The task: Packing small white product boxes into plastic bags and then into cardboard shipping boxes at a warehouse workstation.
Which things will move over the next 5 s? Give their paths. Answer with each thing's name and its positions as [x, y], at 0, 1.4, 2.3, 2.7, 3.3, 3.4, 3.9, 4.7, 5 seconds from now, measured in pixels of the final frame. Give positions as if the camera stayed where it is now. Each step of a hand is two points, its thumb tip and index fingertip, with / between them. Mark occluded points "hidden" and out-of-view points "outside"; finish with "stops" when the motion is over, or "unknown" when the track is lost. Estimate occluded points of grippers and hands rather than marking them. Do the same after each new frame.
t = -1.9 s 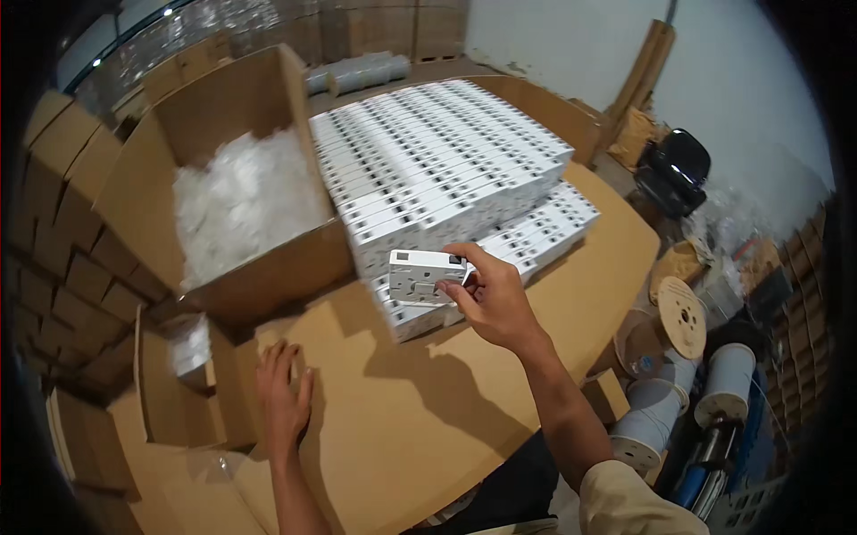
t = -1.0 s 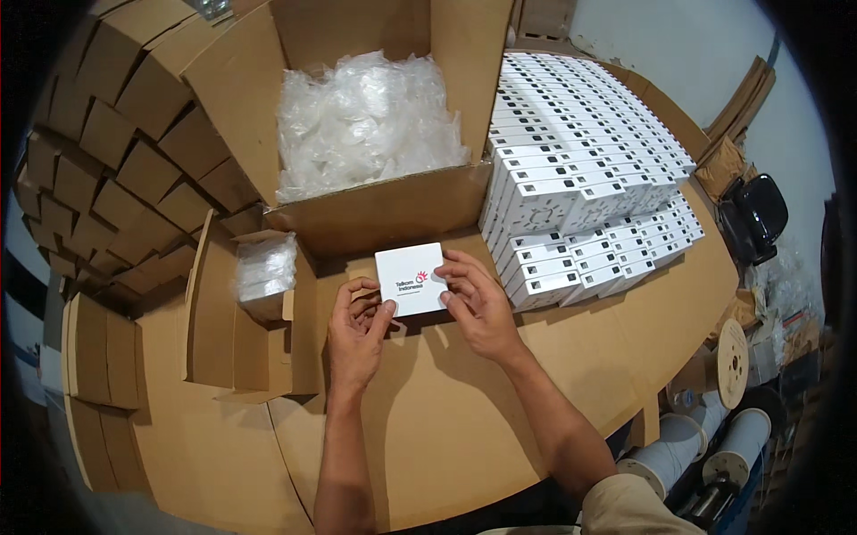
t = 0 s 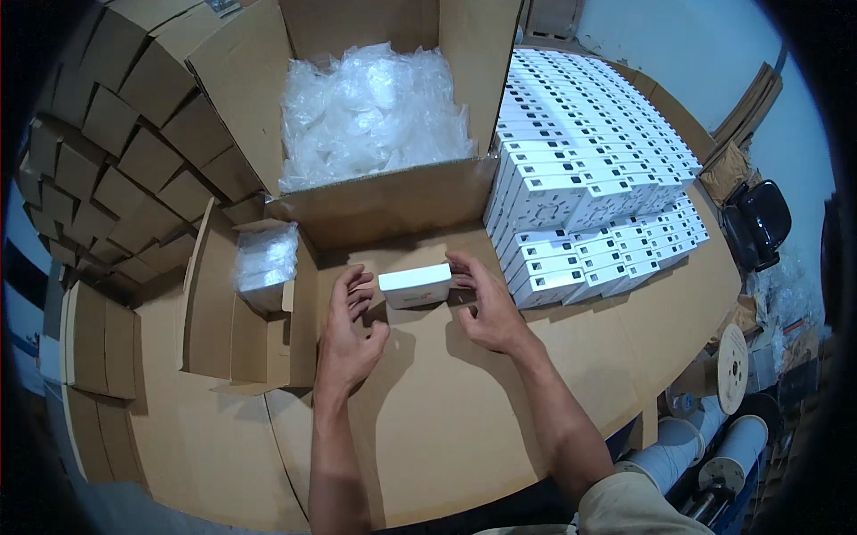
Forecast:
clear plastic bag: hidden [355, 97] [431, 334] [408, 350] [420, 323] [420, 325] [442, 348] [441, 343] [426, 351]
left hand: [380, 316]/[363, 272] [378, 92]/[360, 93] [415, 349]/[403, 345] [356, 327]/[364, 326] [399, 337]/[405, 342] [390, 335]/[400, 345] [400, 340]/[405, 352] [401, 338]/[406, 343] [378, 328]/[388, 328]
right hand: [461, 304]/[453, 260] [458, 302]/[451, 278] [431, 341]/[449, 309] [431, 355]/[432, 349] [439, 349]/[437, 318] [437, 354]/[435, 319] [460, 316]/[454, 306] [480, 297]/[469, 311] [462, 315]/[459, 322]

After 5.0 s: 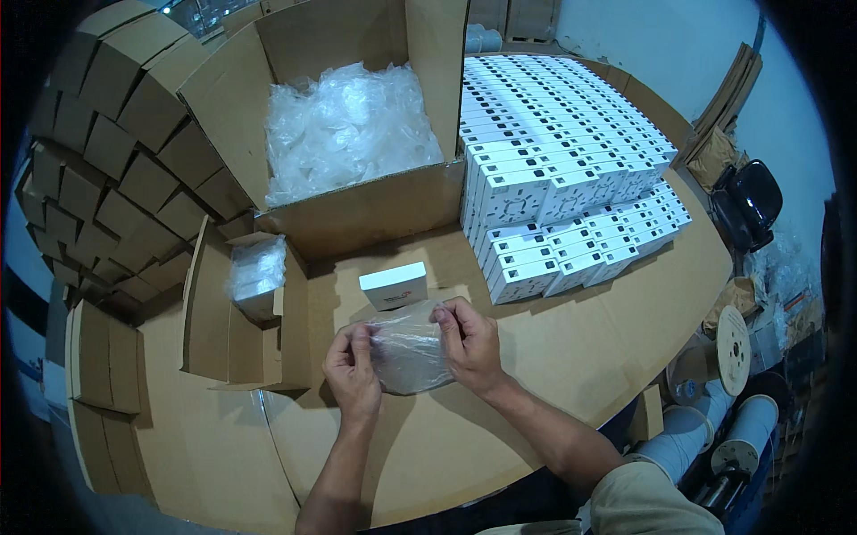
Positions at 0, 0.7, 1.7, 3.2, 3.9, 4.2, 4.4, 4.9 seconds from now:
left hand: [361, 328]/[372, 328] [363, 337]/[355, 330] [370, 329]/[374, 331] [402, 344]/[396, 338] [424, 363]/[397, 331] [429, 363]/[398, 330] stops
right hand: [440, 311]/[438, 318] [430, 314]/[433, 320] [446, 301]/[450, 309] [427, 342]/[430, 335] [417, 344]/[422, 337] [406, 357]/[398, 340] [415, 374]/[397, 342] [429, 363]/[430, 335]

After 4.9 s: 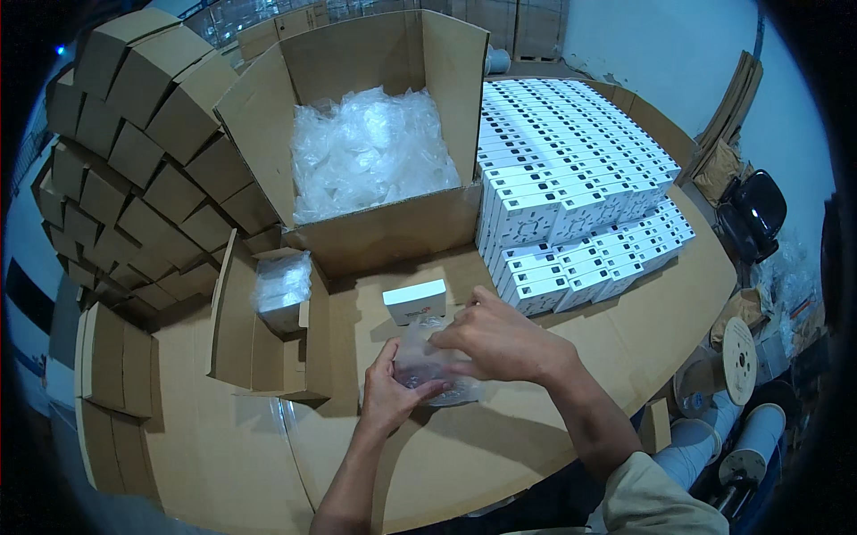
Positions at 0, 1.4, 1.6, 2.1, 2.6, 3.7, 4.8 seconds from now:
small white product box with red logo: [415, 302] [427, 269] [421, 277] [417, 302] [414, 327] [412, 344] [411, 341]
clear plastic bag: [434, 364] [422, 351] [417, 352] [414, 349] [416, 344] [408, 339] [410, 339]
left hand: [446, 381]/[421, 345] [432, 378]/[405, 340] [425, 374]/[399, 337] [423, 370]/[393, 337] [430, 371]/[402, 338] [390, 334]/[391, 329] [395, 335]/[395, 330]
right hand: [448, 374]/[449, 348] [466, 288]/[475, 274] [460, 288]/[471, 277] [457, 294]/[466, 286] [445, 306]/[452, 297] [431, 315]/[422, 312] [437, 329]/[430, 325]

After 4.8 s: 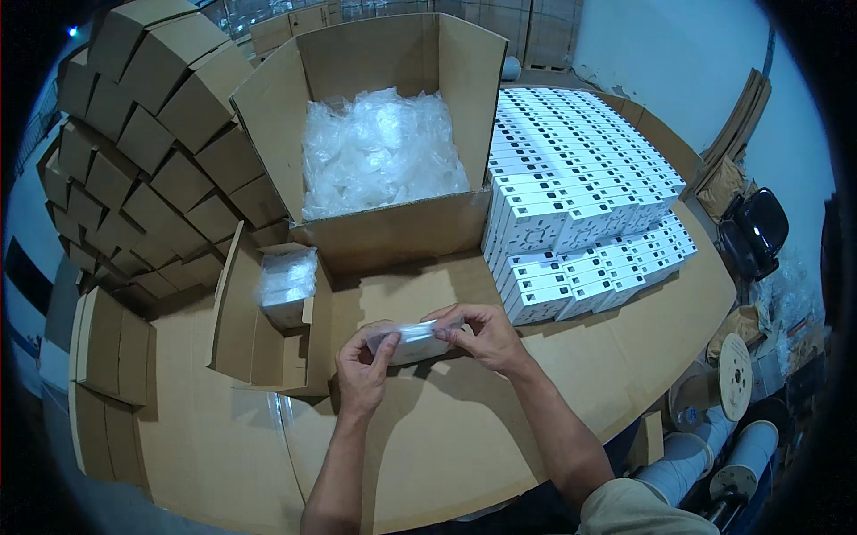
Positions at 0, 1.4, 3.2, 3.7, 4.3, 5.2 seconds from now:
small white product box with red logo: [412, 342] [416, 344] [407, 329] [280, 294] [288, 302] [289, 311]
clear plastic bag: [411, 340] [414, 344] [404, 329] [277, 295] [285, 302] [287, 310]
left hand: [396, 336]/[397, 331] [394, 332]/[379, 333] [418, 362]/[381, 329] [421, 462]/[386, 423] stops
right hand: [438, 332]/[432, 327] [431, 348]/[426, 328] [437, 329]/[433, 310] [324, 303]/[315, 279] [322, 307]/[310, 281] [311, 311]/[309, 305]

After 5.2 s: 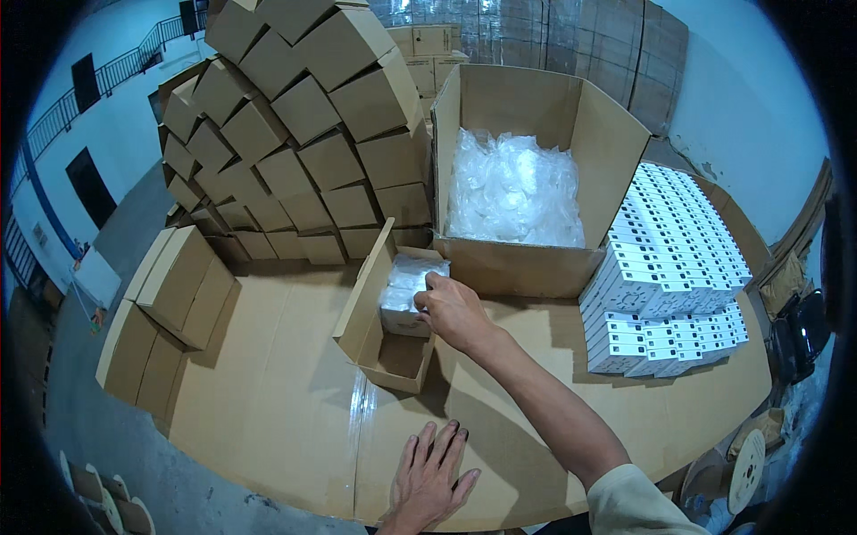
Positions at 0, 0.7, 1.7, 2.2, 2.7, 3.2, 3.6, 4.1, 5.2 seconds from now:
small white product box with red logo: hidden hidden [738, 290] [724, 310] [729, 325] [590, 332] [519, 329] [517, 327] [523, 331]
left hand: [477, 473]/[460, 434] [502, 396]/[489, 355] [496, 353]/[489, 322] [503, 354]/[494, 322] [489, 353]/[484, 324] [496, 342]/[500, 331] [489, 328]/[493, 323] [493, 342]/[489, 320] [520, 258]/[513, 250]
right hand: [423, 315]/[422, 310] [551, 361]/[548, 349] [729, 307]/[732, 286] [727, 323]/[732, 305] [725, 338]/[732, 320] [595, 346]/[599, 321] [533, 352]/[532, 332] [535, 346]/[547, 326] [548, 352]/[550, 325]

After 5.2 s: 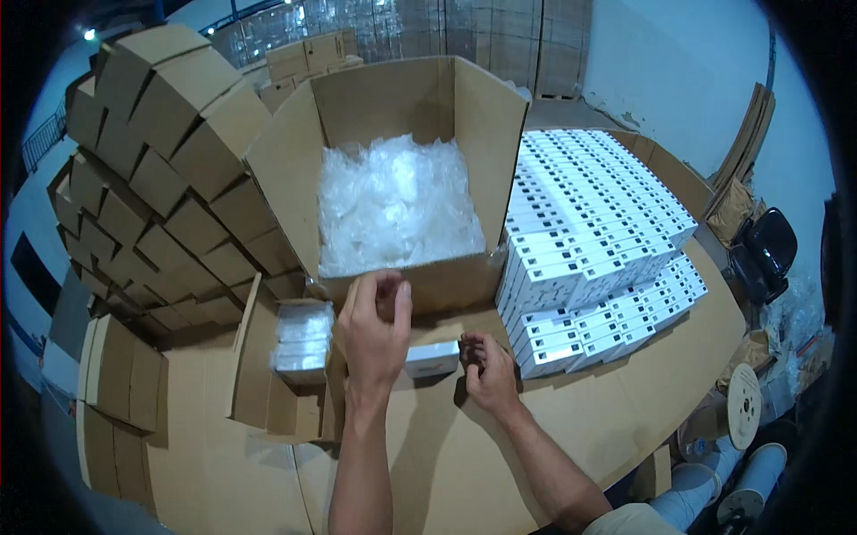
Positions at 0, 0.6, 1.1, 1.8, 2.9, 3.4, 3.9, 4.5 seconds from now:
clear plastic bag: hidden hidden [401, 198] [388, 103] [438, 417] [445, 431] [439, 420] [436, 420]
left hand: [400, 286]/[392, 279] [399, 198]/[398, 193] [408, 181]/[395, 182] [359, 109]/[356, 112] [401, 384]/[396, 389] [422, 396]/[399, 392] [413, 392]/[395, 388] [401, 390]/[410, 401]
right hand: [475, 365]/[469, 337] [471, 366]/[466, 342] [470, 365]/[464, 342] [476, 362]/[471, 342] [447, 406]/[451, 397] [455, 397]/[452, 394] [460, 381]/[454, 382] [465, 378]/[465, 383]

